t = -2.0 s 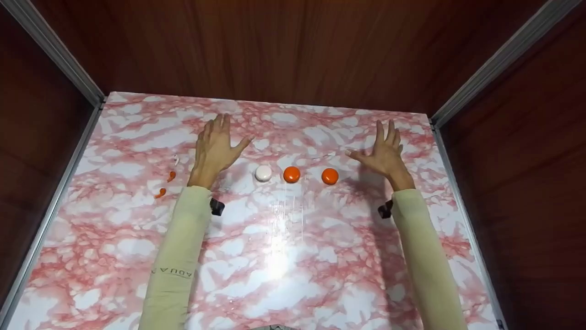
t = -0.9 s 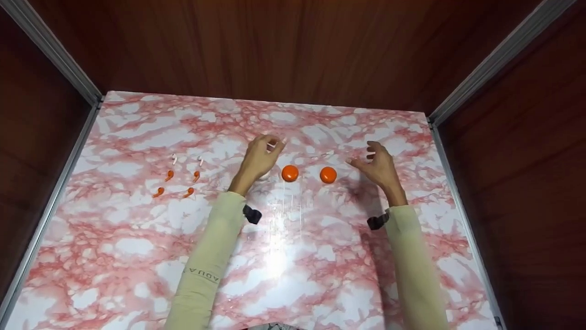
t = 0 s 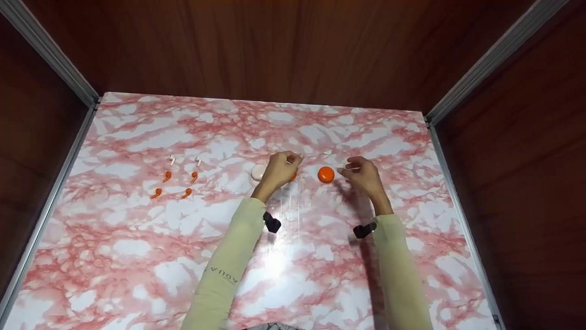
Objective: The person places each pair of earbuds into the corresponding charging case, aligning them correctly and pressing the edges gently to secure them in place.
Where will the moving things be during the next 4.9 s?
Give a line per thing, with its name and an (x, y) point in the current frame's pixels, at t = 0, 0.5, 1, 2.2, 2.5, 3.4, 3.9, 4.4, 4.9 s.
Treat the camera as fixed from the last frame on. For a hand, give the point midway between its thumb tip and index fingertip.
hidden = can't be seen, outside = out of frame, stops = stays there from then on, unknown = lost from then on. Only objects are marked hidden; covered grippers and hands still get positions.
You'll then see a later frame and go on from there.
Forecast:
round orange charging case: (326, 174) (326, 174) (326, 174) (324, 175) (324, 173) (313, 175) (302, 187) (300, 183) (296, 183)
left hand: (308, 155) (316, 162) (322, 167) (322, 170) (324, 167) (313, 171) (304, 179) (304, 175) (300, 173)
right hand: (348, 163) (342, 168) (338, 169) (335, 171) (333, 168) (320, 173) (306, 185) (306, 180) (301, 181)

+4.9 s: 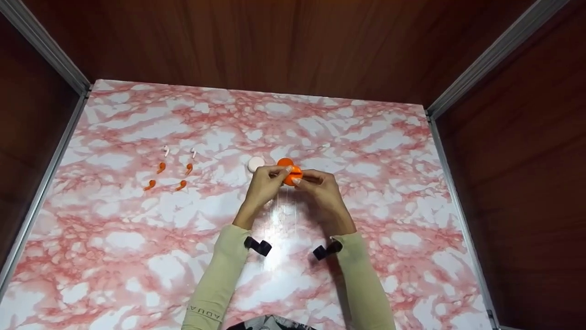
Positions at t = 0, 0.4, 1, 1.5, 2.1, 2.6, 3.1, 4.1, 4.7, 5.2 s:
left hand: (297, 166) (292, 166) (285, 168) (274, 161) (243, 155) (217, 163) (197, 172) (189, 183) (189, 183) (194, 180)

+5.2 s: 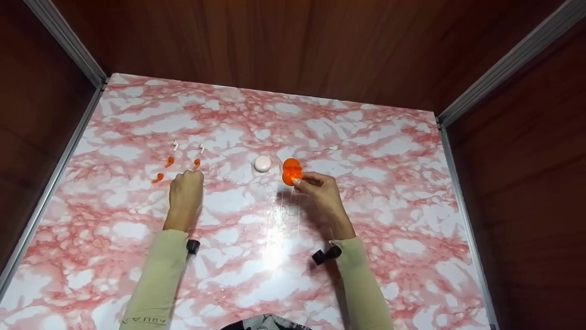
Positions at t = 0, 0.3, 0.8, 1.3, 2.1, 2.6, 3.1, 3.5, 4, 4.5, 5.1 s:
orange earbud: hidden hidden (244, 170) (269, 170) (292, 171) hidden hidden hidden hidden hidden hidden
left hand: (201, 175) (214, 171) (248, 163) (272, 163) (295, 164) (298, 167) (300, 169) (299, 171) (298, 171) (282, 157) (236, 152)

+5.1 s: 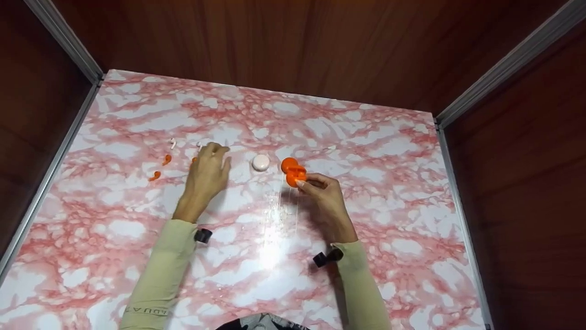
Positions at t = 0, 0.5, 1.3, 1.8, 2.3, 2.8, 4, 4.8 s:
orange earbud: (156, 175) hidden hidden hidden hidden hidden hidden (220, 167)
left hand: (234, 151) (194, 151) (165, 164) (161, 171) (162, 171) (162, 170) (179, 164) (221, 156)

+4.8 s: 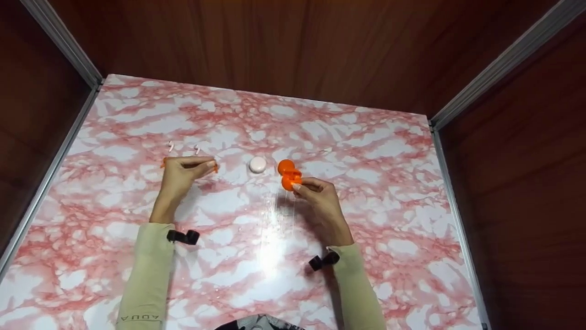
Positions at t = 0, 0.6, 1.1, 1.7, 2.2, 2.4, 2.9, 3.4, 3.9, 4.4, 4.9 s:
orange earbud: (216, 168) (253, 169) (279, 168) (288, 172) hidden hidden hidden hidden hidden hidden hidden
left hand: (218, 158) (255, 159) (279, 157) (292, 165) (294, 167) (296, 170) (294, 169) (287, 161) (295, 166) (300, 170) (299, 170)

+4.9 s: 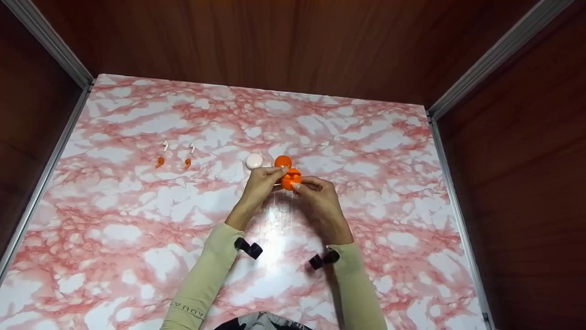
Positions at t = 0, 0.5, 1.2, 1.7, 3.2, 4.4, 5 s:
round orange charging case: (291, 180) (290, 180) (291, 181) (294, 181) (319, 169) stops
left hand: (295, 166) (293, 167) (293, 169) (296, 170) (322, 167) (321, 164) (313, 160)
right hand: (298, 180) (298, 179) (297, 179) (301, 180) (327, 167) (330, 163) (334, 162)

